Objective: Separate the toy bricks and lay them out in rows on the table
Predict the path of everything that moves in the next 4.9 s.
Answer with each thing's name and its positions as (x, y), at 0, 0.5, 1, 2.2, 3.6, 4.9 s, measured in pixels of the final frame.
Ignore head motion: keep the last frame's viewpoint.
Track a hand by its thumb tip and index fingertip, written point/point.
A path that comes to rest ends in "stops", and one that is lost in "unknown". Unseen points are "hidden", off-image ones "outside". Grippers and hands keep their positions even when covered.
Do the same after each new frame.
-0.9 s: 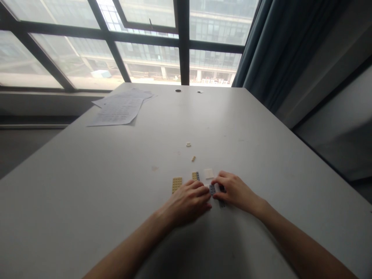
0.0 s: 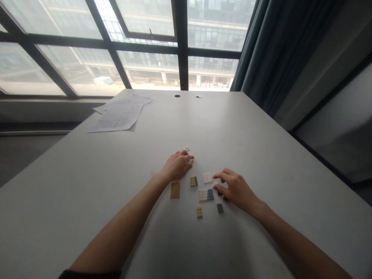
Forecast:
small tan studded plate: (199, 212) (199, 212) (199, 212) (199, 212) (201, 211) (188, 209)
thin tan brick strip: (191, 162) (183, 161) (190, 207) (196, 210) (199, 211) hidden
left hand: (191, 164)/(195, 160) (182, 162)/(191, 162) (191, 209)/(193, 203) (200, 214)/(199, 208) (201, 217)/(201, 208) (188, 212)/(190, 208)
right hand: (216, 185)/(213, 180) (214, 184)/(212, 181) (207, 210)/(206, 205) (207, 209)/(206, 205) (207, 213)/(206, 206) (216, 191)/(216, 189)

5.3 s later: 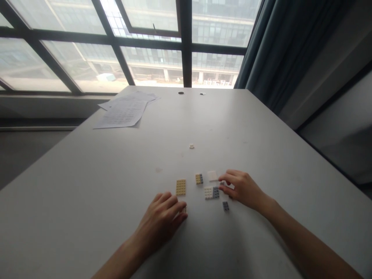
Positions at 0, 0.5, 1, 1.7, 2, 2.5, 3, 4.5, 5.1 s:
tan and gray brick: (199, 179) (199, 179) (199, 179) (199, 179) (199, 179) (201, 180) (207, 171) (235, 157) (235, 157)
smooth white square tile: (212, 176) (212, 176) (212, 176) (212, 176) (212, 176) (212, 175) hidden (250, 157) (250, 157)
irregular white brick piece: (191, 146) (192, 147) (193, 148) (240, 214) stops
left hand: (185, 211)/(186, 210) (183, 211)/(186, 207) (183, 209)/(183, 203) (182, 205)/(182, 197) (181, 193)/(180, 183) (200, 185)/(204, 177) (207, 173)/(210, 169) (184, 189)/(186, 180) (209, 200)/(212, 190)
right hand: (221, 187)/(219, 184) (189, 146)/(194, 142) (194, 148)/(193, 145) (242, 214)/(238, 214) (238, 197)/(237, 192) (212, 181)/(208, 173) (224, 169)/(220, 165) (222, 199)/(215, 188) (220, 195)/(217, 186)

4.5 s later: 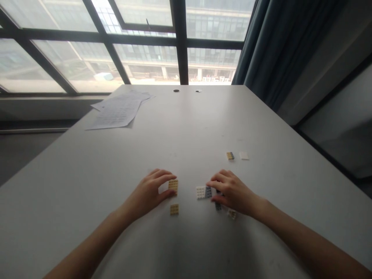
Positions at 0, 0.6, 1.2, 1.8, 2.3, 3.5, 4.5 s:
white studded plate: (201, 192) (201, 192) (197, 183) (195, 183) (192, 183) (231, 167) (239, 170)
blue-gray studded plate: (208, 191) (208, 192) (202, 182) (196, 183) (196, 184) (235, 167) (246, 170)
left hand: (175, 190)/(178, 180) (201, 200)/(205, 190) (197, 181)/(201, 182) (198, 166)/(200, 163) (192, 185)/(193, 184) (230, 169)/(232, 169) (239, 155)/(234, 151)
right hand: (214, 199)/(207, 188) (212, 194)/(209, 185) (204, 184)/(203, 180) (208, 170)/(208, 166) (199, 187)/(201, 180) (237, 170)/(235, 166) (255, 164)/(253, 162)

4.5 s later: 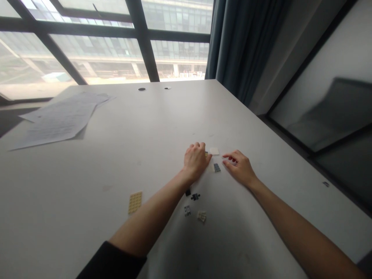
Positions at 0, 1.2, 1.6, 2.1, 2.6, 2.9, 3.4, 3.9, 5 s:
large tan studded plate: (135, 202) (135, 202) (135, 202) (135, 202) (136, 204) (138, 201) (192, 160) stops
irregular white brick piece: (202, 216) (202, 216) (202, 216) (202, 216) (202, 216) (202, 216) (202, 216) (202, 216) (222, 181)
left hand: (210, 154)/(205, 150) (199, 158)/(204, 148) (166, 158)/(168, 148) (136, 213)/(142, 196) (139, 209)/(142, 196) (141, 205)/(143, 194) (194, 164)/(196, 155) (197, 165)/(198, 154) (141, 232)/(145, 219)
right hand: (225, 160)/(223, 158) (205, 155)/(203, 153) (210, 159)/(205, 152) (189, 188)/(183, 182) (203, 191)/(197, 186) (208, 189)/(203, 183) (215, 182)/(211, 179) (212, 185)/(208, 182) (224, 182)/(221, 178)

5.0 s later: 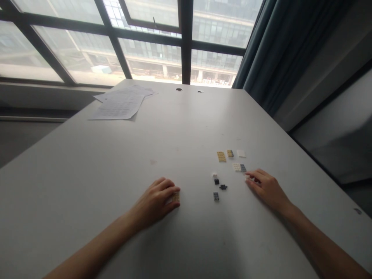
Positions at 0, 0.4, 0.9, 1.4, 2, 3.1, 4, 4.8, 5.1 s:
small tan studded plate: (176, 198) (179, 197) (222, 169) (228, 167) stops
small dark gray plate: (216, 197) (216, 197) (216, 197) (216, 197) (216, 197) (226, 191) (230, 186) stops
black square brick: (217, 181) (217, 181) (217, 181) (217, 181) (217, 181) (233, 181) stops
black cross-shaped piece: (223, 187) (223, 187) (230, 183) (239, 177) hidden (240, 178) stops
small white brick: (214, 175) (214, 175) hidden hidden (215, 176) (226, 178) stops
left hand: (178, 201)/(181, 192) (179, 200)/(182, 195) (224, 174)/(223, 172) (232, 171)/(230, 165) (214, 175)/(215, 176) (208, 174)/(210, 173) (226, 196)/(229, 186) (177, 173)/(180, 168) (87, 164)/(104, 148)
right hand: (249, 180)/(246, 177) (226, 191)/(221, 183) (232, 184)/(228, 184) (240, 179)/(237, 177) (219, 183)/(218, 181) (227, 192)/(224, 191) (237, 191)/(232, 185) (258, 180)/(253, 172) (301, 169)/(273, 151)

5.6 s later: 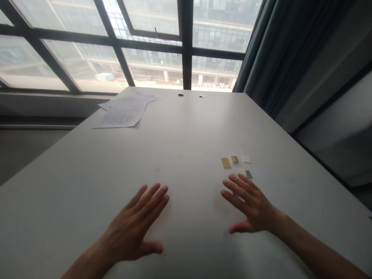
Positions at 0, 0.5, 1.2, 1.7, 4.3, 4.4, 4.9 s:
left hand: (165, 249)/(167, 199) (171, 260)/(181, 204) (227, 177)/(225, 157) (210, 166)/(216, 157) unknown
right hand: (229, 234)/(219, 195) (224, 261)/(204, 208) (226, 193)/(242, 165) (207, 172)/(212, 152) unknown

